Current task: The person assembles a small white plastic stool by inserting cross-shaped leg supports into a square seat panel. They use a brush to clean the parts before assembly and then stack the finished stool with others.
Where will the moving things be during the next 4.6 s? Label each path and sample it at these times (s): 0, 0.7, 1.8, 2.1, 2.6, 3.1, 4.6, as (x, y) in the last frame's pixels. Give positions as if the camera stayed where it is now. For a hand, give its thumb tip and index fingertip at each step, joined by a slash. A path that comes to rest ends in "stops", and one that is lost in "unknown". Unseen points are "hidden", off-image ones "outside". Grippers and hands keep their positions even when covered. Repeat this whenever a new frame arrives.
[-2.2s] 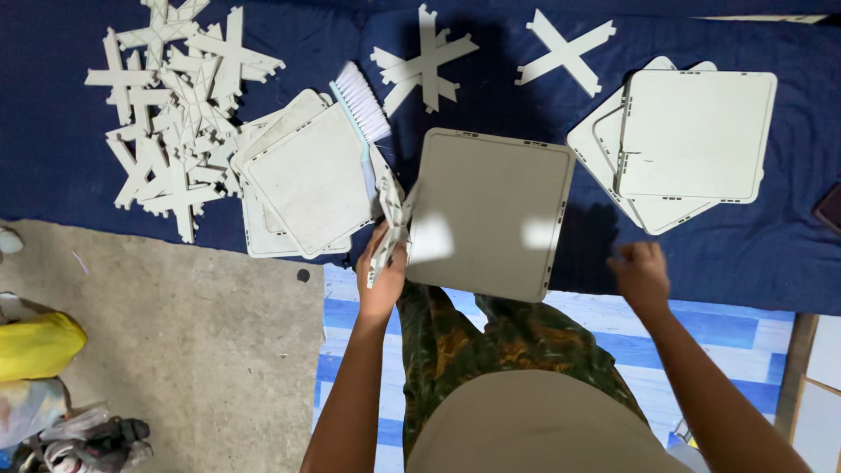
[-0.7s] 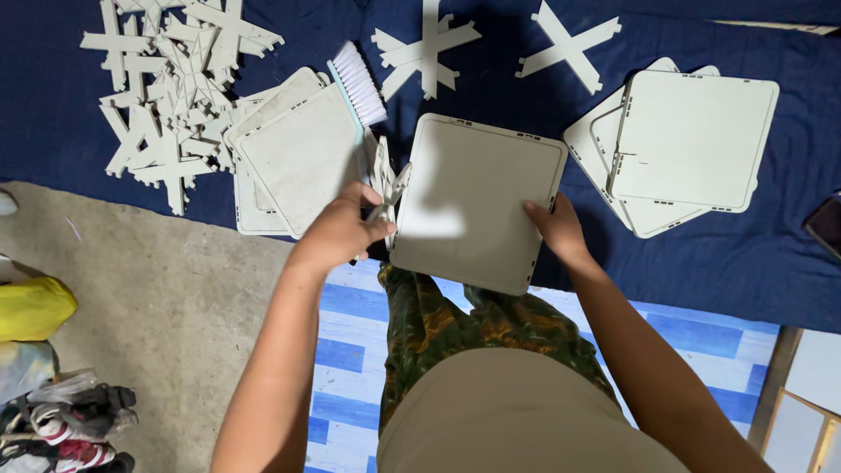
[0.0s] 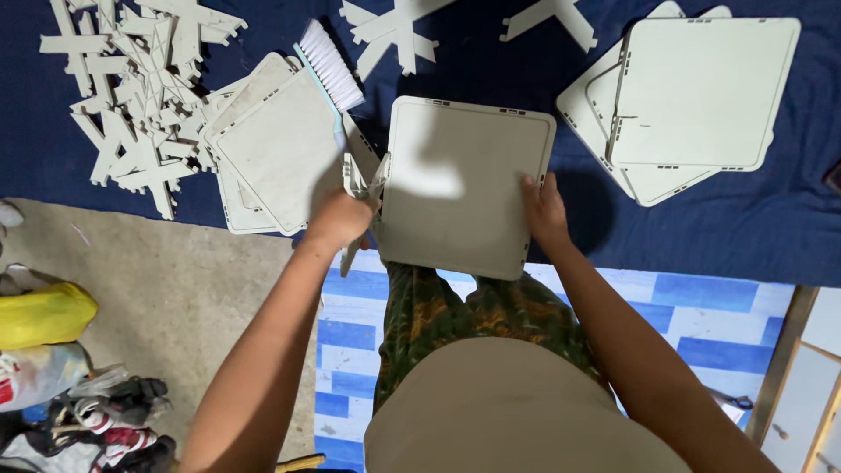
partly assembled white plastic stool: (457, 191) (471, 189) (528, 204) (529, 207) (526, 201) (516, 205) (511, 204)
left hand: (374, 202)/(374, 207) (387, 209)/(392, 212) (470, 194)/(446, 231) (478, 208)/(449, 225) (461, 186)/(455, 208) (464, 190)/(437, 219) (469, 210)/(459, 197)
right hand: (527, 177)/(534, 182) (546, 216)/(548, 223) (518, 228)/(516, 242) (479, 314)/(484, 318) (455, 198)/(459, 188) (491, 228)/(492, 229) (431, 283)/(430, 266)

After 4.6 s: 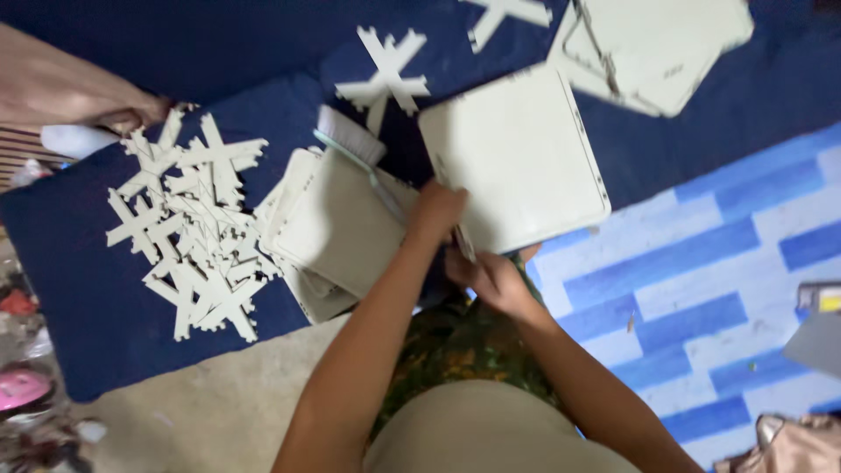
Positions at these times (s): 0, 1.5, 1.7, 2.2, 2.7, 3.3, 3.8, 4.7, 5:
partly assembled white plastic stool: (506, 164) (550, 173) (548, 165) (490, 185) (468, 193) (458, 199) (476, 189) (466, 199) (465, 206)
left hand: (469, 187)/(455, 181) (544, 217)/(523, 181) (560, 204)/(531, 164) (493, 237)/(489, 154) (483, 150)/(485, 165) (471, 155)/(477, 170) (502, 243)/(471, 164) (441, 246)/(443, 217) (440, 252)/(442, 230)
right hand: (465, 273)/(458, 258) (711, 191)/(780, 142) (694, 188)/(738, 100) (593, 181)/(566, 148) (523, 172)/(533, 168) (506, 187)/(526, 177) (567, 227)/(533, 140) (575, 189)/(558, 167) (581, 194)/(562, 173)

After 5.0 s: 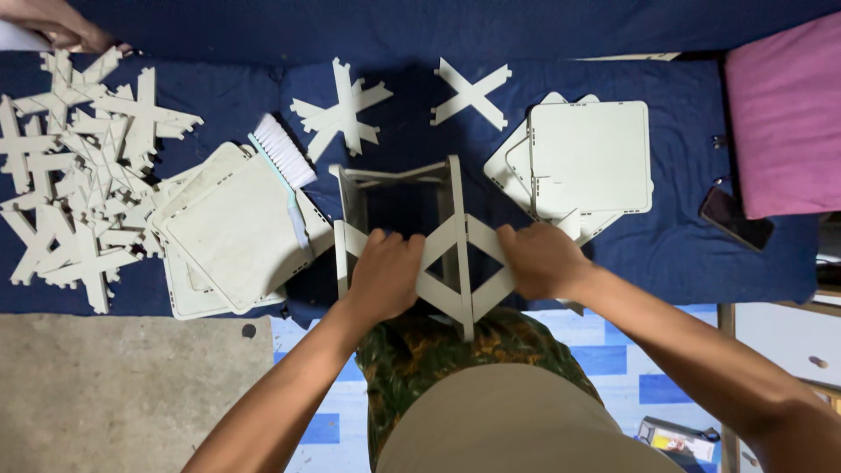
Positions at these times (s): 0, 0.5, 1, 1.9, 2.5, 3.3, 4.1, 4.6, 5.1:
partly assembled white plastic stool: (438, 243) (450, 238) (436, 239) (419, 249) (427, 239) (471, 246) (492, 226) (491, 235) (547, 246)
left hand: (405, 274)/(414, 256) (439, 289)/(437, 230) (469, 158)/(448, 151) (426, 185)/(422, 192) (454, 209)/(450, 227) (498, 245)/(482, 245) (523, 207)/(505, 202) (513, 215)/(503, 223) (510, 199)/(517, 216)
right hand: (525, 264)/(516, 243) (523, 251)/(516, 233) (475, 257)/(488, 227) (464, 267)/(470, 243) (480, 254)/(492, 221) (533, 242)/(545, 246) (593, 202)/(599, 178) (644, 321)/(644, 327) (619, 292)/(638, 199)

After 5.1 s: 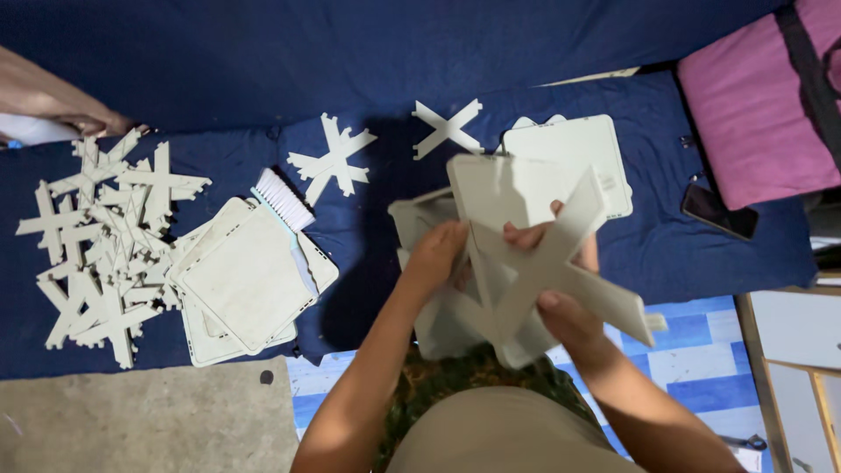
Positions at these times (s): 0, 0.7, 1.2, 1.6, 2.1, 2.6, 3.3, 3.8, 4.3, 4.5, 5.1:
partly assembled white plastic stool: (497, 263) (486, 279) (441, 233) (433, 254) (455, 278) (452, 277) (462, 272) (455, 249) (503, 254) (500, 254) (504, 246)
left hand: (466, 226)/(477, 241) (495, 286)/(497, 273) (459, 208)/(451, 214) (460, 242)/(444, 237) (479, 265)/(463, 273) (489, 276)/(470, 282) (502, 284)/(483, 282) (452, 212)/(459, 227) (487, 215)/(498, 231) (488, 213)/(496, 221) (503, 291)/(468, 200)
right hand: (545, 292)/(556, 209) (679, 298)/(665, 191) (632, 215)/(568, 159) (528, 242)/(522, 214) (507, 262)/(513, 270) (518, 272)/(528, 279) (530, 273)/(541, 272) (668, 357)/(624, 337) (642, 246)/(611, 158) (623, 215)/(595, 151) (647, 161)/(618, 104)

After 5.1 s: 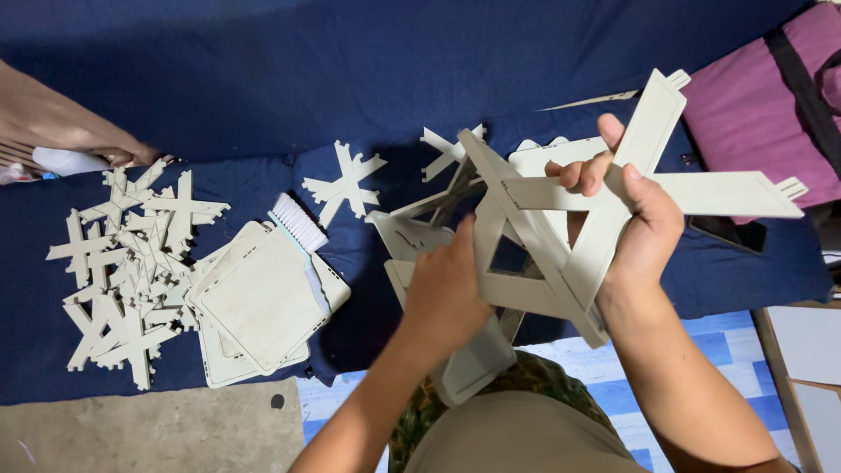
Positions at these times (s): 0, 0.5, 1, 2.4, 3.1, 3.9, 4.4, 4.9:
partly assembled white plastic stool: (506, 256) (509, 261) (490, 248) (460, 271) (431, 286) (445, 282) (463, 280) (469, 279)
left hand: (507, 301)/(471, 214) (521, 302)/(474, 227) (442, 290)/(429, 245) (401, 247)/(415, 258) (362, 275)/(374, 272) (355, 288)/(371, 293) (397, 290)/(401, 271) (410, 311)/(412, 304)
right hand: (635, 172)/(606, 120) (641, 167)/(620, 91) (448, 262)/(453, 214) (513, 259)/(521, 253) (500, 264)/(499, 258) (518, 274)/(515, 280) (539, 281)/(535, 283) (541, 298)/(535, 307)

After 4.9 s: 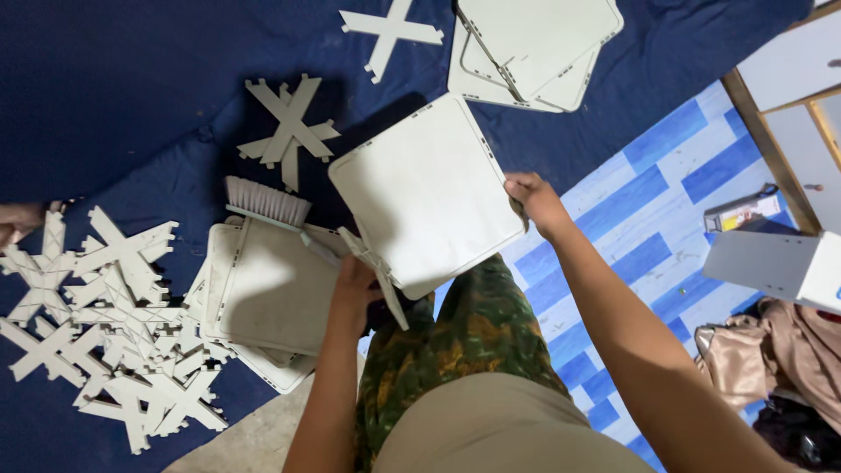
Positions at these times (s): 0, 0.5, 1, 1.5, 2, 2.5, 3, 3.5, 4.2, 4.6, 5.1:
partly assembled white plastic stool: (423, 200) (433, 195) (433, 193) (425, 183) (430, 180) (422, 174) (414, 182) (425, 178) (373, 155) stops
white cross-shaped plastic support: (290, 121) (290, 121) (290, 121) (290, 121) (290, 121) (290, 121) (296, 68) (228, 84) (268, 76) stops
light blue brush with white bristles: (281, 217) (281, 217) (281, 217) (281, 217) (281, 217) (281, 217) (281, 217) (281, 217) (271, 172) (241, 206) (188, 422)
left hand: (373, 267)/(372, 255) (384, 247)/(389, 237) (373, 234)/(379, 234) (302, 162)/(296, 148) (211, 167)/(211, 164) (307, 131)/(309, 134) (283, 135)/(277, 132) (233, 154)/(232, 145) (320, 206)/(319, 209) (287, 257)/(272, 252) (227, 446)/(242, 437)
right hand: (508, 187)/(504, 197) (527, 196)/(522, 186) (524, 191)/(528, 188) (523, 195)/(525, 192) (523, 194)/(524, 193) (516, 195)/(521, 191) (510, 202)/(509, 198) (520, 196)/(520, 191) (492, 180)/(502, 151) (293, 233)/(282, 230) (243, 304)/(245, 303)

